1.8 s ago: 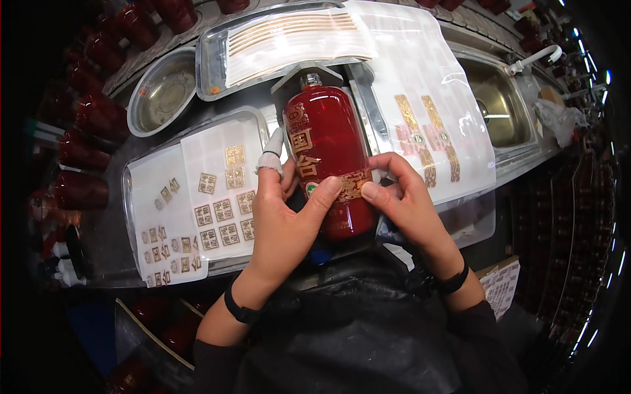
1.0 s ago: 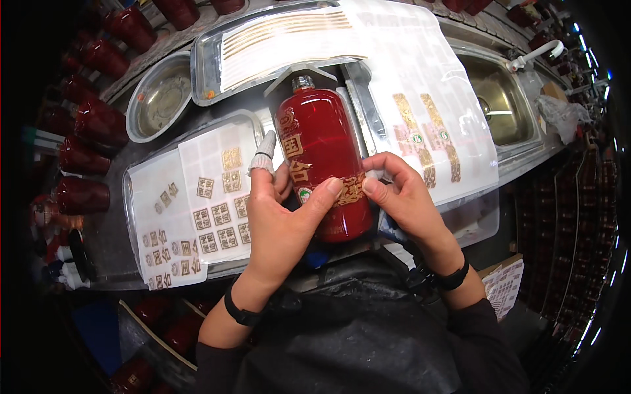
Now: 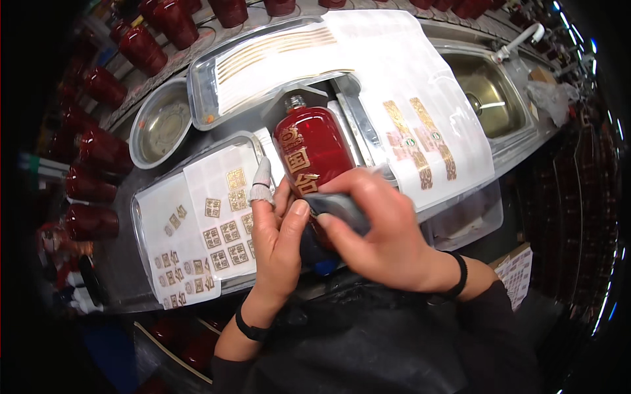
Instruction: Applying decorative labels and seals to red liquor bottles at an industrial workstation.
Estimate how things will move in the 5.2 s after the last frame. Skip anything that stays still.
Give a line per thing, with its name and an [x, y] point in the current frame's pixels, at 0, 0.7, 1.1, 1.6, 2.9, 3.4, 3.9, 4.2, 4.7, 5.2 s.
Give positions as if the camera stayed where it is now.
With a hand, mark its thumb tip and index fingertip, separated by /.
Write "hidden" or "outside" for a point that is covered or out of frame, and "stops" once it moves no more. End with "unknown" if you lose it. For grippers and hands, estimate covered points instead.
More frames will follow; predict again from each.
red bottle with gold labels: [315, 165] [320, 178] [310, 178] [313, 177] [327, 167] [332, 169] [328, 168] [330, 169] [334, 167] [336, 156]
dark blue-grey squeegee: [337, 210] [395, 192] [377, 194] [390, 187] [380, 221] [367, 260] [376, 201] [376, 204] [384, 206] [418, 194]
left hand: [302, 202]/[282, 164] [330, 195]/[288, 158] [318, 200]/[291, 168] [323, 193]/[294, 170] [335, 248]/[306, 192] [333, 244]/[305, 187] [337, 244]/[317, 188] [333, 237]/[300, 176] [356, 239]/[324, 165] [372, 250]/[355, 176]
right hand: [334, 216]/[332, 188] [388, 180]/[392, 169] [371, 186]/[372, 177] [382, 189]/[386, 171] [387, 231]/[376, 226] [376, 265]/[370, 262] [369, 207]/[369, 189] [369, 215]/[367, 188] [373, 215]/[376, 194] [420, 188]/[424, 166]

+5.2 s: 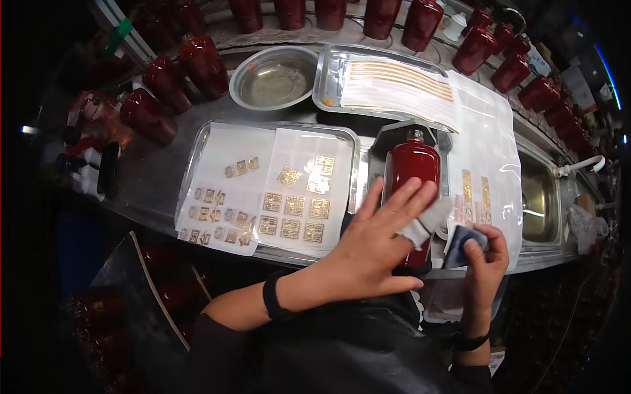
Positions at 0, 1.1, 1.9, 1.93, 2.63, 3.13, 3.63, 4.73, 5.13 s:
red bottle with gold labels: [412, 187] [403, 195] [407, 204] [407, 204] [405, 198] stops
dark blue-grey squeegee: [463, 246] [454, 246] [447, 205] [446, 204] hidden hidden hidden hidden [458, 189]
square gold character decal: [288, 177] [271, 166] [417, 186] [413, 186] stops
left hand: [415, 274]/[438, 208] [262, 161]/[252, 146] [408, 173]/[418, 144] [409, 174]/[415, 147] [407, 192]/[385, 166] [404, 195]/[382, 157] [401, 189]/[382, 156] [403, 193]/[380, 154] [404, 198]/[379, 158]
right hand: [467, 242]/[477, 226] [461, 240]/[465, 226] [425, 191]/[437, 181] [424, 191]/[436, 181] [423, 196]/[437, 178] [422, 198]/[437, 178] [431, 195]/[440, 175] [427, 188]/[438, 175] [460, 187]/[469, 167]

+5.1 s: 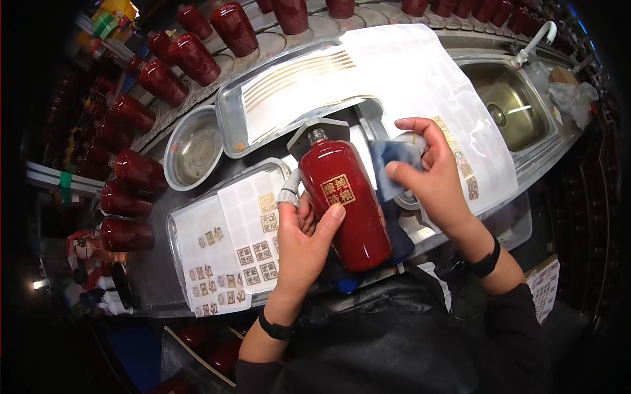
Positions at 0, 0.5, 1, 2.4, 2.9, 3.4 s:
red bottle with gold labels: [345, 202] [346, 208] [340, 189] [344, 203] stops
dark blue-grey squeegee: [396, 164] [336, 181] hidden [387, 196] [383, 205] [386, 207]
left hand: [340, 207]/[306, 175] [335, 210]/[306, 174] [303, 212]/[308, 179] [268, 197]/[266, 179] [297, 197]/[285, 161] [313, 199]/[293, 155]
right hand: [396, 161]/[398, 133] [364, 188]/[351, 178] [344, 257]/[330, 258] [386, 196]/[387, 163] [383, 204]/[386, 174] [386, 205]/[388, 178]

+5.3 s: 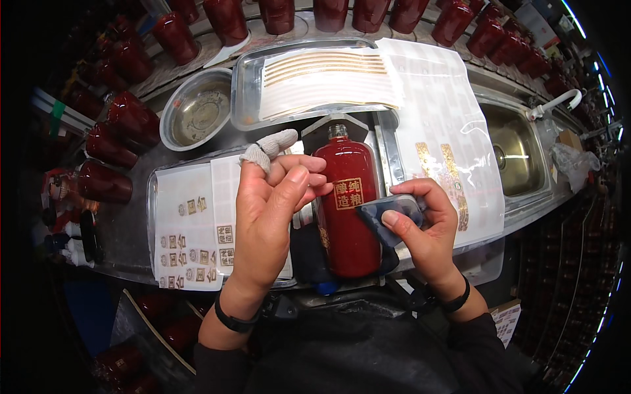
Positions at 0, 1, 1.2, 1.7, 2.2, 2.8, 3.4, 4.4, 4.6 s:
left hand: [294, 170]/[294, 141] [318, 184]/[307, 147] [321, 185]/[312, 147] [318, 192]/[314, 159] [321, 192]/[316, 157] [318, 197]/[310, 161] [331, 180]/[310, 144] [324, 184]/[315, 154] [340, 223]/[342, 192]

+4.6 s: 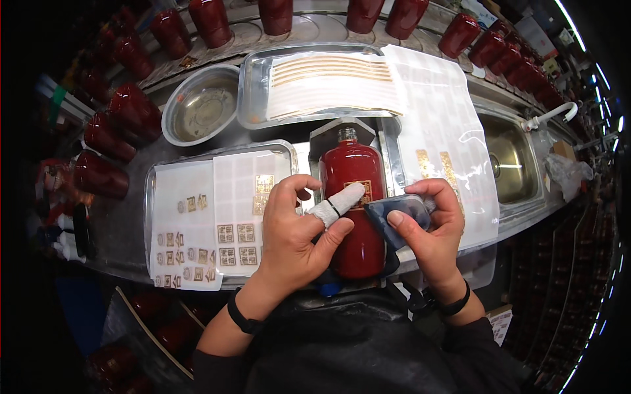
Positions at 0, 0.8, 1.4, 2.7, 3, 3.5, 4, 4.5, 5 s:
red bottle with gold labels: [355, 209] [355, 209] [355, 209] [373, 196] [338, 254] outside outside outside hidden
dark blue-grey squeegee: [395, 218] [363, 166] [394, 235] hidden hidden hidden hidden hidden hidden
square gold character decal: [361, 194] [361, 194] [361, 194] hidden [325, 282] hidden hidden hidden hidden
left hand: [348, 224]/[352, 194] [312, 213]/[300, 178] [346, 228]/[337, 194] [367, 115]/[339, 109] [268, 233]/[263, 229] outside outside unknown
right hand: [393, 216]/[409, 188] [363, 166]/[359, 148] [384, 234]/[391, 222] [371, 259]/[395, 194] [380, 302]/[369, 246] [356, 270]/[333, 227] [357, 244]/[336, 207] [355, 261]/[339, 213] [377, 263]/[375, 219]

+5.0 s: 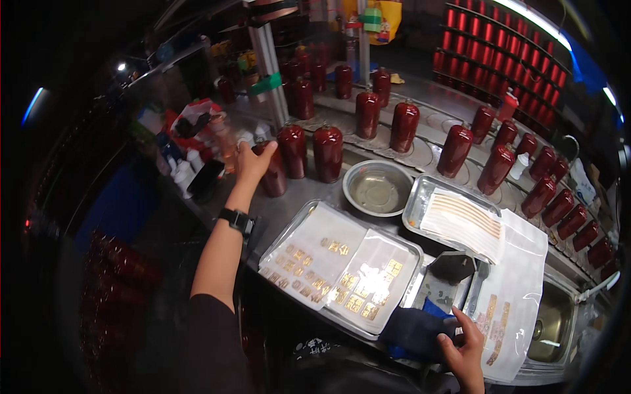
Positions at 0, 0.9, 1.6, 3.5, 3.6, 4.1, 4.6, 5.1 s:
plain red bottle: [270, 169] [393, 290] [442, 305] stops
plain red bottle: hidden [367, 115] [367, 115] [425, 136] [414, 141] [314, 166] [268, 184] [266, 183]
left hand: [275, 144]/[246, 142] [381, 206]/[411, 231] [467, 297]/[449, 271] [414, 105]/[415, 107] [404, 110]/[405, 111] [301, 132]/[303, 131] [264, 157]/[259, 156] [313, 235]/[307, 211]
right hand: [440, 340]/[454, 310] [390, 345]/[417, 285] [427, 354]/[450, 314] [465, 326]/[476, 307] [464, 324]/[474, 306] [467, 327]/[477, 310] [467, 322]/[477, 304] [471, 325]/[481, 308]

